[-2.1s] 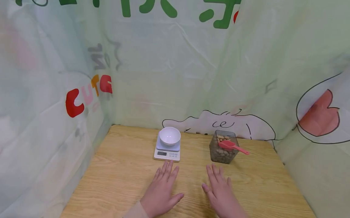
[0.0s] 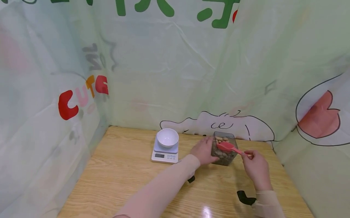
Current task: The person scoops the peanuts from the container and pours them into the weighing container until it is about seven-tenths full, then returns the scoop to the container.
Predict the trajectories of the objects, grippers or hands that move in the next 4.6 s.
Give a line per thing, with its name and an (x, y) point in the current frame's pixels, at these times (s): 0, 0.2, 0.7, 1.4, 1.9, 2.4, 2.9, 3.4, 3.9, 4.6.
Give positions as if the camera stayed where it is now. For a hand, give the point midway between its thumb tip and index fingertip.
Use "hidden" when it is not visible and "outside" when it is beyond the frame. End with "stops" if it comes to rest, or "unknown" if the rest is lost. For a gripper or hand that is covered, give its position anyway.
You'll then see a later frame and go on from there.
red plastic scoop: (230, 148) (229, 147) (229, 147) (229, 147) (226, 152) (223, 155) (219, 158) (214, 161) (212, 162) (220, 162)
translucent gray peanut container: (223, 150) (223, 149) (223, 149) (223, 149) (222, 154) (218, 158) (215, 162) (211, 167) (209, 170) (208, 170)
left hand: (223, 146) (224, 145) (227, 143) (227, 144) (224, 148) (221, 153) (217, 157) (213, 162) (211, 165) (210, 164)
right hand: (252, 152) (252, 152) (252, 150) (251, 151) (248, 154) (246, 156) (241, 158) (235, 158) (233, 157) (235, 161)

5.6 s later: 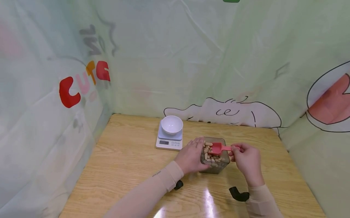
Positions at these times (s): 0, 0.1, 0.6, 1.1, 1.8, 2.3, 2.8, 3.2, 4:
red plastic scoop: (221, 148) (220, 148) (218, 148) stops
right hand: (239, 146) (238, 146) (235, 146) (234, 145) (234, 146) (231, 148) (232, 146) (232, 146) (236, 146)

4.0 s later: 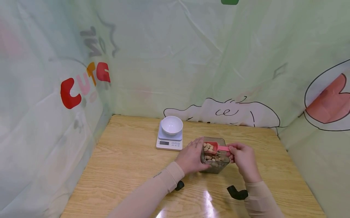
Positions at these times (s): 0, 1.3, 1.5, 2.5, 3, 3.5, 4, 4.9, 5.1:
red plastic scoop: (215, 148) (223, 148) (224, 146) (207, 128) (198, 123) (190, 121) (187, 121) (185, 119) (185, 119)
scoopful of peanuts: (208, 148) (215, 145) (216, 143) (200, 127) (191, 122) (184, 120) (182, 121) (172, 128) (172, 128)
right hand: (236, 146) (247, 149) (248, 146) (230, 129) (220, 125) (211, 120) (207, 119) (200, 116) (199, 116)

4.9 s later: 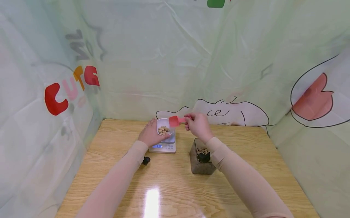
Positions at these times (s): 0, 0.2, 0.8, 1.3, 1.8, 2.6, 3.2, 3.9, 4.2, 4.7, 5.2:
red plastic scoop: (177, 121) (177, 121) (179, 121) (193, 120) (213, 131) (217, 146) (215, 154) (215, 155) (214, 154) (214, 155) (211, 155)
left hand: (171, 126) (171, 126) (173, 126) (179, 127) (192, 134) (208, 148) stops
right hand: (192, 117) (191, 117) (199, 118) (214, 118) (235, 130) (237, 143) (232, 151) (232, 150) (231, 149) (232, 150) (228, 151)

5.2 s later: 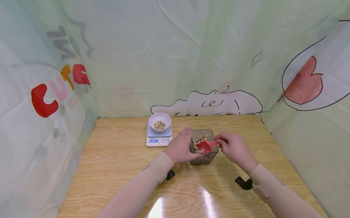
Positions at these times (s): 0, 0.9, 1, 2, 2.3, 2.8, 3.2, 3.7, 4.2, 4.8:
red plastic scoop: (207, 145) (205, 145) (205, 145) (204, 144) (204, 144) (205, 143) (203, 142) (203, 139) (204, 139) (205, 141)

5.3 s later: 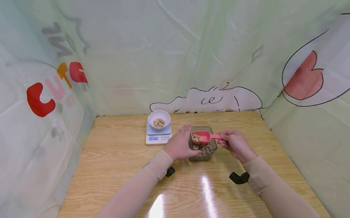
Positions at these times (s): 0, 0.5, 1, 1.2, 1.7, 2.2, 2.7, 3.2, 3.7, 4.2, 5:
red plastic scoop: (206, 137) (207, 136) (208, 134) (207, 132) (198, 123) (185, 116) (178, 113) (174, 113) (171, 113) (170, 111) (189, 116)
scoopful of peanuts: (196, 137) (197, 136) (198, 135) (198, 133) (189, 124) (177, 116) (171, 114) (167, 114) (161, 123) (161, 123) hidden
right hand: (226, 133) (226, 134) (228, 133) (228, 131) (218, 121) (206, 114) (198, 111) (192, 109) (186, 107) (185, 107) (209, 114)

